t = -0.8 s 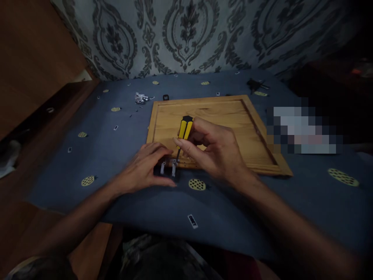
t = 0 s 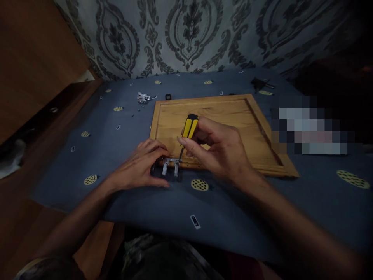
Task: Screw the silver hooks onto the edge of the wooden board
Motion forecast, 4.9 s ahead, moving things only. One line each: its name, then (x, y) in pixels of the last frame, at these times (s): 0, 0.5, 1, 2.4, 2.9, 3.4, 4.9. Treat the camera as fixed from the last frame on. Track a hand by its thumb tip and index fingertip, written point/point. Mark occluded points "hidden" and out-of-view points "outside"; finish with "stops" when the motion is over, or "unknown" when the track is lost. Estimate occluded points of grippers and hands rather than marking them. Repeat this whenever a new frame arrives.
left hand: (173, 188)/(172, 158) (171, 181)/(168, 162) (172, 181)/(167, 163) (183, 184)/(175, 163) (182, 187)/(174, 160) (174, 185)/(168, 162) (180, 179)/(175, 162)

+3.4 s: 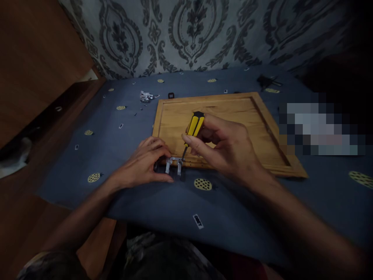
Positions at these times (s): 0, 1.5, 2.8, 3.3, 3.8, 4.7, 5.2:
yellow and black screwdriver: (193, 131) (192, 132) (192, 138) (195, 137) (191, 135) (203, 135) (199, 135)
left hand: (177, 184)/(171, 161) (183, 178)/(178, 161) stops
right hand: (177, 138)/(194, 143) (178, 139)/(196, 144) (174, 146)/(195, 145) (180, 144)/(201, 144) (181, 136)/(187, 133) (187, 135)/(211, 132) (184, 135)/(203, 134)

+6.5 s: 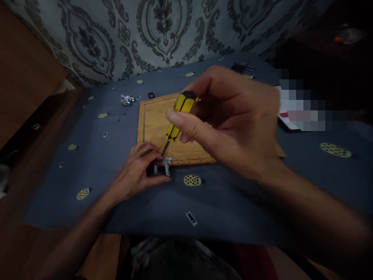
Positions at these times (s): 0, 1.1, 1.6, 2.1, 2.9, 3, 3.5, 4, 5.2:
yellow and black screwdriver: (178, 120) (167, 139) (170, 138) (182, 125) (175, 136) (173, 137) (168, 139) (190, 123) (171, 142)
right hand: (155, 119)/(183, 119) (156, 139)/(160, 136) (164, 140)/(156, 128) (163, 123)/(182, 117) (163, 136)/(176, 136) (162, 137)/(176, 138) (160, 141)/(176, 151) (165, 126)/(194, 134) (162, 144)/(160, 141)

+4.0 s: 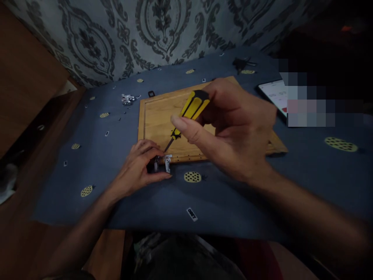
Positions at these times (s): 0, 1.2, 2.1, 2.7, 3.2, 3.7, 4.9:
yellow and black screwdriver: (186, 118) (169, 138) (176, 131) (172, 137) (170, 139) (176, 129) (169, 140)
right hand: (162, 122)/(191, 129) (161, 141)/(158, 138) (158, 133)/(175, 134) (156, 140)/(172, 143) (154, 144)/(176, 146) (162, 130)/(184, 138) (155, 145)/(175, 147)

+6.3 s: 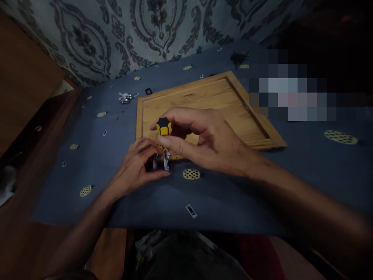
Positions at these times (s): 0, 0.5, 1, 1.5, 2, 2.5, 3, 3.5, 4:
yellow and black screwdriver: (164, 135) (168, 133) (170, 129) (167, 135) (167, 136) (164, 137) (167, 137) (168, 138) (172, 129)
right hand: (155, 138)/(165, 143) (152, 137)/(173, 138) (156, 131)/(178, 136) (156, 137)/(171, 140) (155, 139)/(169, 140) (155, 142)/(163, 143) (151, 143)/(170, 140) (150, 141)/(176, 140) (154, 132)/(178, 133)

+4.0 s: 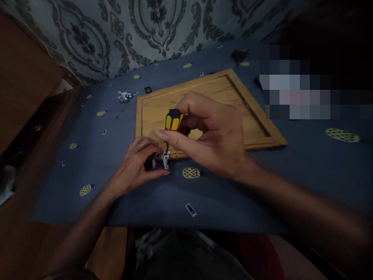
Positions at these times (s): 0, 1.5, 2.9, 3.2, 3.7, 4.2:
yellow and black screwdriver: (171, 128) (176, 123) (171, 126) (172, 126) (168, 130) (165, 135)
right hand: (152, 130)/(177, 131) (154, 126)/(180, 130) (152, 131)/(181, 133) (153, 127)/(179, 131) (156, 133)/(181, 135) (155, 138)/(172, 139)

